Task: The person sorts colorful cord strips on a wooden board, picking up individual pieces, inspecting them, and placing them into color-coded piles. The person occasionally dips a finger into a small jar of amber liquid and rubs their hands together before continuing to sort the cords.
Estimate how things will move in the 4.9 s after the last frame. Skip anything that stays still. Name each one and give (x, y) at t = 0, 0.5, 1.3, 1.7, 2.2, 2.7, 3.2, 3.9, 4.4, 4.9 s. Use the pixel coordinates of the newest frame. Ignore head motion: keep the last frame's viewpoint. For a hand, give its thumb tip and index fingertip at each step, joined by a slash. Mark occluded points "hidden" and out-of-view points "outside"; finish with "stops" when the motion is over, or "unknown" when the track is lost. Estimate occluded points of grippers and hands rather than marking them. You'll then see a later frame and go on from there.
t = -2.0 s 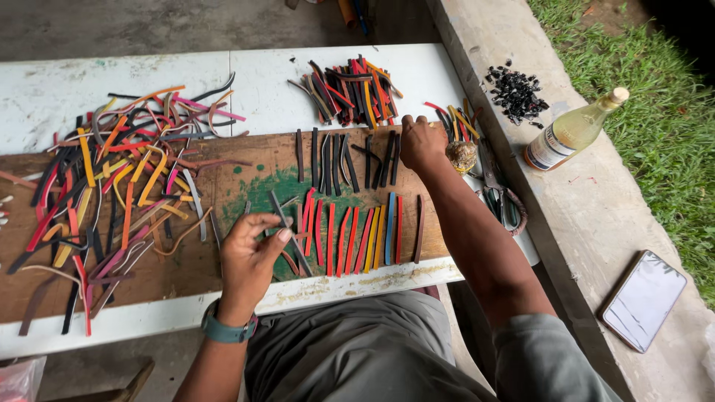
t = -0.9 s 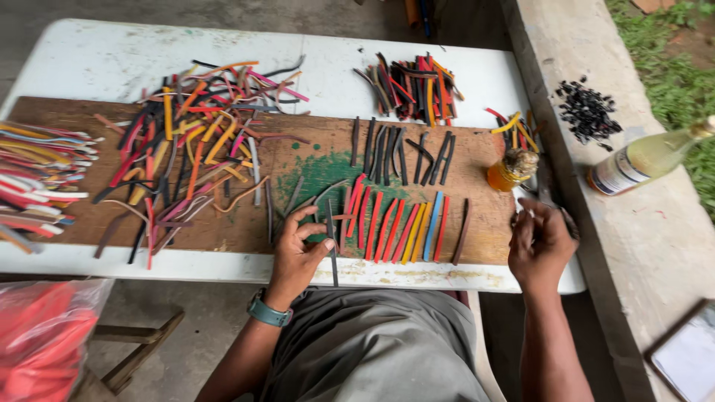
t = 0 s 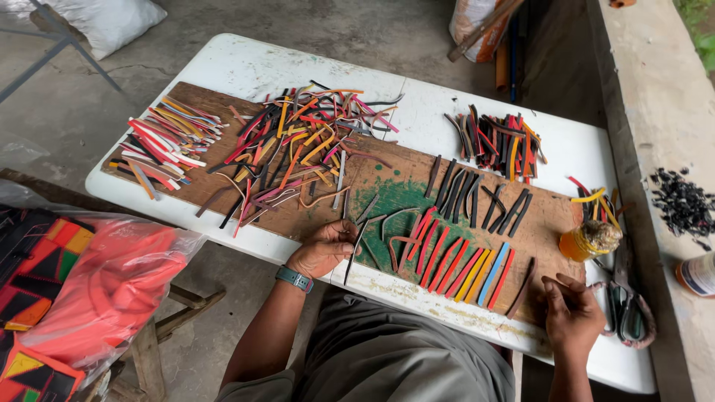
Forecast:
dark gray cord strip: (354, 251) (360, 244) (363, 247) (363, 243) (364, 247) (365, 246) (363, 245) (362, 247) (384, 243) (411, 249)
brown cord strip: (523, 288) (523, 288) (523, 288) (523, 288) (523, 288) (523, 288) (523, 288) (523, 288) (523, 288) (558, 307)
left hand: (350, 246)/(353, 234) (354, 243)/(358, 231) (358, 244)/(360, 232) (356, 244)/(359, 231) (357, 245)/(360, 232) (359, 244)/(359, 235) (357, 240)/(359, 234) (358, 242)/(357, 237) (381, 251)/(387, 236) (408, 261)/(420, 236)
right hand: (551, 285)/(559, 278) (565, 291)/(563, 285) (569, 289)/(567, 288) (565, 291)/(566, 288) (568, 290)/(567, 286) (566, 288)/(568, 287) (573, 289)/(571, 284) (571, 286)/(567, 287) (568, 281)/(563, 271) (574, 306)/(570, 300)

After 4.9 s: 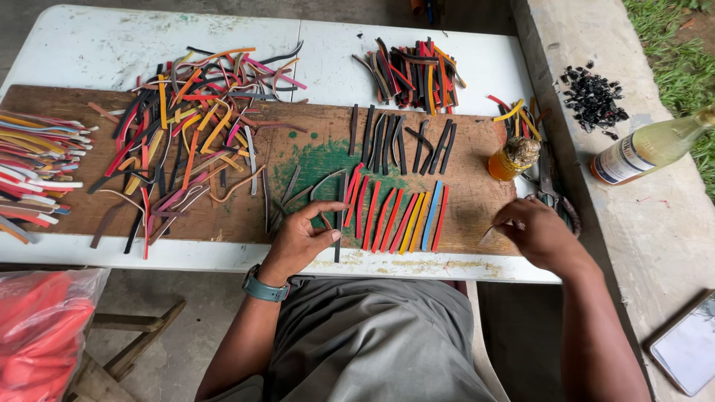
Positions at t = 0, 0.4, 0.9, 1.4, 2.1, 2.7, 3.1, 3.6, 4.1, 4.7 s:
dark gray cord strip: (340, 218) (383, 218) (395, 220) (344, 214) (360, 228) (383, 220) (388, 220) (389, 210) (389, 208) (391, 196)
brown cord strip: (489, 232) (424, 216) (409, 224) (487, 212) (488, 216) stops
red cord strip: (440, 219) (440, 219) (440, 219) (440, 219) (445, 233) (403, 220) (400, 225) (410, 209) (410, 207) (407, 196)
left hand: (340, 230)/(345, 202) (380, 240)/(386, 200) (392, 246)/(405, 201) (344, 241)/(350, 198) (358, 253)/(366, 215) (379, 245)/(387, 204) (384, 245)/(397, 206) (386, 246)/(390, 187) (389, 242)/(392, 184) (391, 229)/(388, 168)
right hand: (502, 229)/(498, 224) (424, 235)/(422, 208) (409, 246)/(408, 212) (493, 230)/(501, 207) (459, 222)/(453, 218) (404, 247)/(402, 222) (402, 248)/(402, 216) (405, 249)/(410, 205) (404, 245)/(411, 204) (408, 240)/(422, 196)

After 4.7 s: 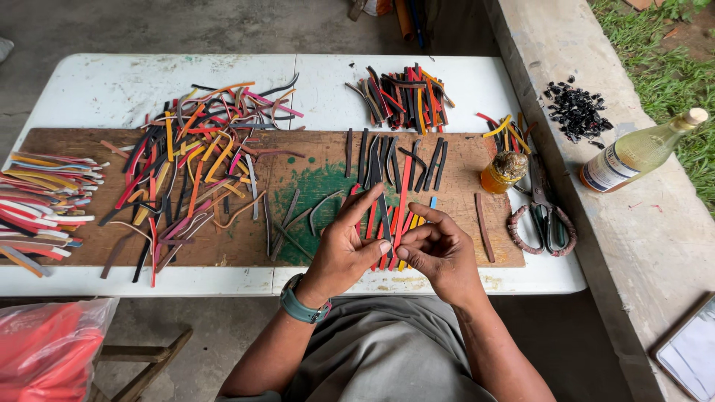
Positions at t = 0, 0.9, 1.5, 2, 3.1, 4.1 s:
dark gray cord strip: (383, 210) (393, 215) (397, 193) hidden (378, 216) (372, 207)
red cord strip: (401, 210) (460, 211) (453, 215) (423, 196) (404, 217) (423, 202)
left hand: (385, 242)/(378, 184) (389, 244)/(395, 192) (364, 238)/(387, 204) (366, 247)/(392, 229) (373, 204)/(376, 190) (375, 225)/(374, 191)
right hand: (403, 251)/(414, 208) (451, 262)/(430, 201) (453, 264)/(433, 204) (430, 231)/(427, 190) (416, 238)/(406, 209) (423, 234)/(413, 210)

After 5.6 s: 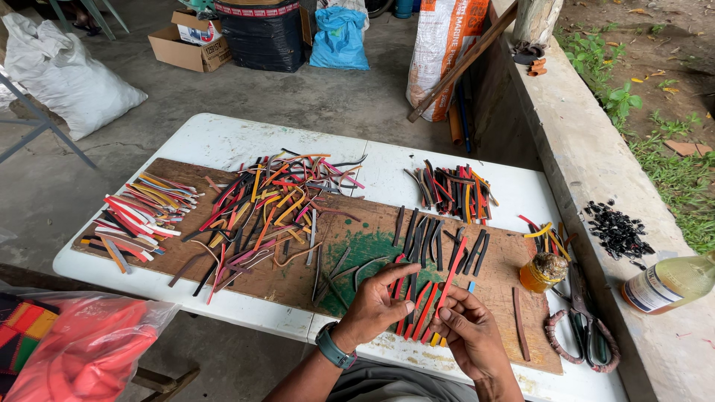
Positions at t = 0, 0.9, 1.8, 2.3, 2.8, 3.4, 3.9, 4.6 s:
red cord strip: (449, 279) (436, 274) (435, 268) (434, 274) (435, 275) (428, 284) (433, 280) (426, 285)
right hand: (447, 310)/(443, 292) (436, 310)/(433, 283) (429, 315)/(427, 284) (427, 319)/(425, 288) (427, 320)/(428, 289) (422, 323)/(430, 288) (433, 312)/(439, 288) (423, 316)/(432, 290)

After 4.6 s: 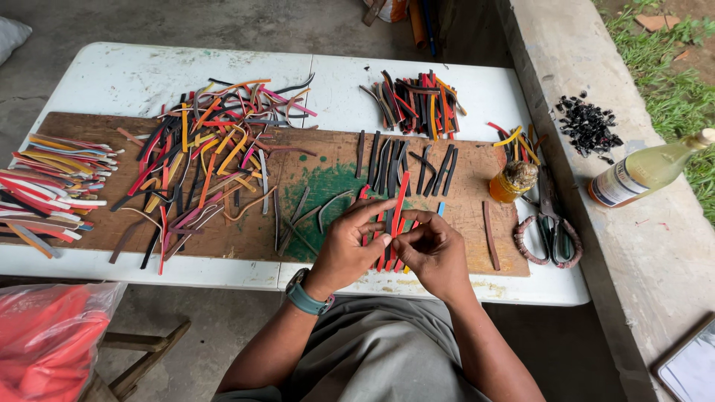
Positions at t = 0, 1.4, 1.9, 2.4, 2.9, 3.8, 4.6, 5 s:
dark gray cord strip: (389, 221) (391, 230) (392, 228) (393, 234) (392, 240) (394, 241) (397, 247) (395, 254)
red cord strip: (398, 212) (403, 225) (399, 230) (400, 235) (398, 242) (401, 243) (402, 249) (400, 256)
left hand: (386, 236)/(396, 199) (388, 228)/(386, 213) (390, 233)/(388, 210) (391, 236)/(386, 210) (389, 233)/(389, 218) (389, 229)/(386, 213) (394, 231)/(387, 213) (395, 235)/(394, 218)

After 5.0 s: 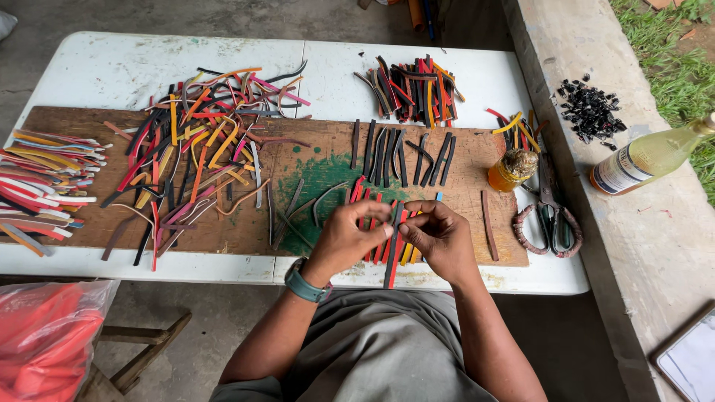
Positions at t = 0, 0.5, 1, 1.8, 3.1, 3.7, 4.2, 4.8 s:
dark gray cord strip: (392, 246) (389, 249) (391, 250) (397, 247) (408, 247) (392, 243) (406, 240) (406, 237)
red cord strip: (398, 248) (395, 249) (397, 248) (402, 247) (414, 248) (396, 244) (411, 242) (412, 239)
left hand: (392, 227)/(391, 209) (388, 223)/(393, 213) (392, 225)/(392, 212) (394, 221)/(391, 217) (407, 224)/(404, 210) (402, 209)/(402, 206) (405, 219)/(403, 201) (402, 225)/(395, 209)
right hand: (404, 227)/(408, 209) (405, 226)/(403, 218) (404, 228)/(403, 220) (405, 223)/(407, 225) (413, 224)/(414, 215) (410, 223)/(412, 220) (415, 222)/(422, 207) (414, 227)/(424, 213)

